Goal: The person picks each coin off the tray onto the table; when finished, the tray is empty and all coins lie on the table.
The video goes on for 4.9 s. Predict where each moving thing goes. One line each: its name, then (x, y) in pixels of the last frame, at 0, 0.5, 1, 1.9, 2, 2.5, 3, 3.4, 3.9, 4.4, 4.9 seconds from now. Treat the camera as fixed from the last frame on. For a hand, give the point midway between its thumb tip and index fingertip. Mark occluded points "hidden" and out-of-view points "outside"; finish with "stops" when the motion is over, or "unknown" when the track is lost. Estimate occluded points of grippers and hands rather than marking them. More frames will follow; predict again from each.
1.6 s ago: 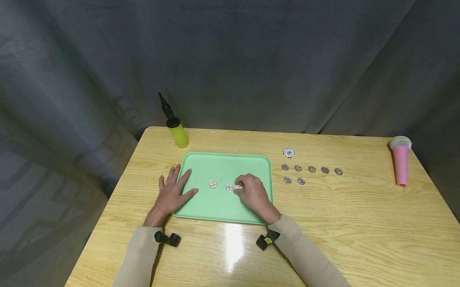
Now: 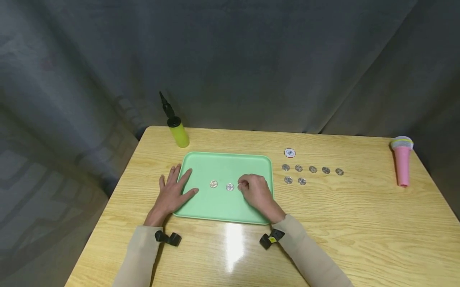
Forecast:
silver coin: (241, 187) (244, 185) (257, 182) (285, 179) (290, 178) (303, 179) (315, 182) stops
right hand: (240, 186) (246, 183) (260, 180) (291, 177) (295, 177) (309, 177) (321, 179) stops

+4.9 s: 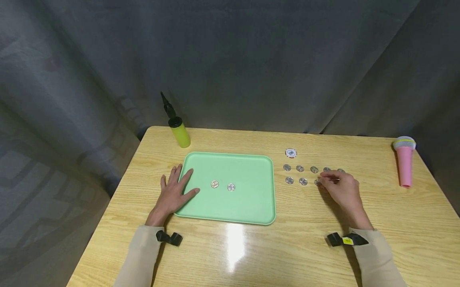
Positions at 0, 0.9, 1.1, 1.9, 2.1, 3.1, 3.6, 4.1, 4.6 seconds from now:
right hand: (326, 178) (303, 173) (293, 173) (259, 171) (253, 172) (231, 186) (228, 187) (230, 188) (232, 188)

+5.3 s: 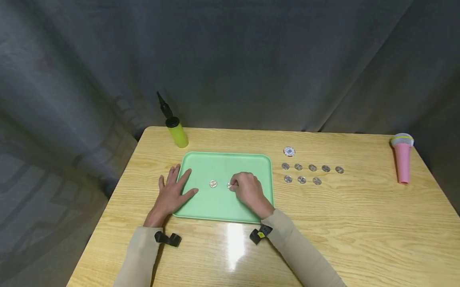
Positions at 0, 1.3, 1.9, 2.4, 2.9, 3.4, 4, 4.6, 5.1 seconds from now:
silver coin: (230, 186) (233, 185) (234, 185) (234, 184) (239, 183) (251, 179) (265, 176) (283, 175) (297, 175)
right hand: (232, 189) (232, 188) (232, 188) (235, 184) (240, 181) (253, 176) (270, 173) (290, 173) (304, 174)

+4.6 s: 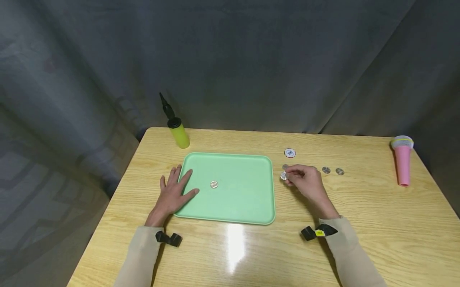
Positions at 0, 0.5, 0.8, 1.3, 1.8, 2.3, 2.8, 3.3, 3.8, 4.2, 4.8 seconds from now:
silver coin: (284, 176) (297, 176) (307, 176) (323, 178) (332, 182) stops
right hand: (290, 174) (305, 175) (315, 175) (331, 175) (341, 178) (339, 182) (339, 182) (331, 177) (312, 174) (293, 172) (266, 172)

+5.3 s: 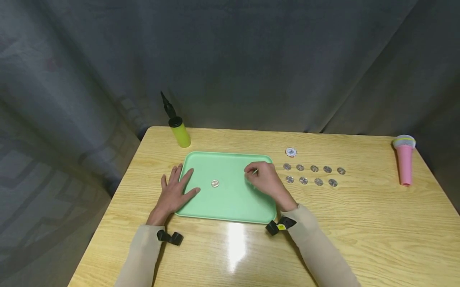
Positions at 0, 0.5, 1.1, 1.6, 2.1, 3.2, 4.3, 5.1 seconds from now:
silver coin: (215, 183) (215, 183) (215, 183) (216, 183) (214, 183) (216, 183) (227, 180) (242, 178)
right hand: (249, 173) (234, 178) (222, 183) (214, 185) (213, 185) (215, 183) (227, 180) (243, 177)

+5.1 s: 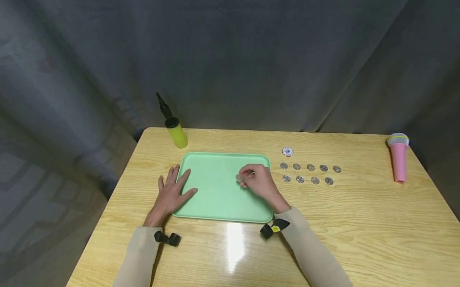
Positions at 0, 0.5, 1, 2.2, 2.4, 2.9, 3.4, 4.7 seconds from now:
silver coin: (239, 178) (254, 175) (271, 175) (316, 173) (322, 172) (340, 176) (343, 181) hidden
right hand: (240, 177) (257, 174) (276, 172) (325, 170) (331, 171) (349, 176) (350, 180) unknown

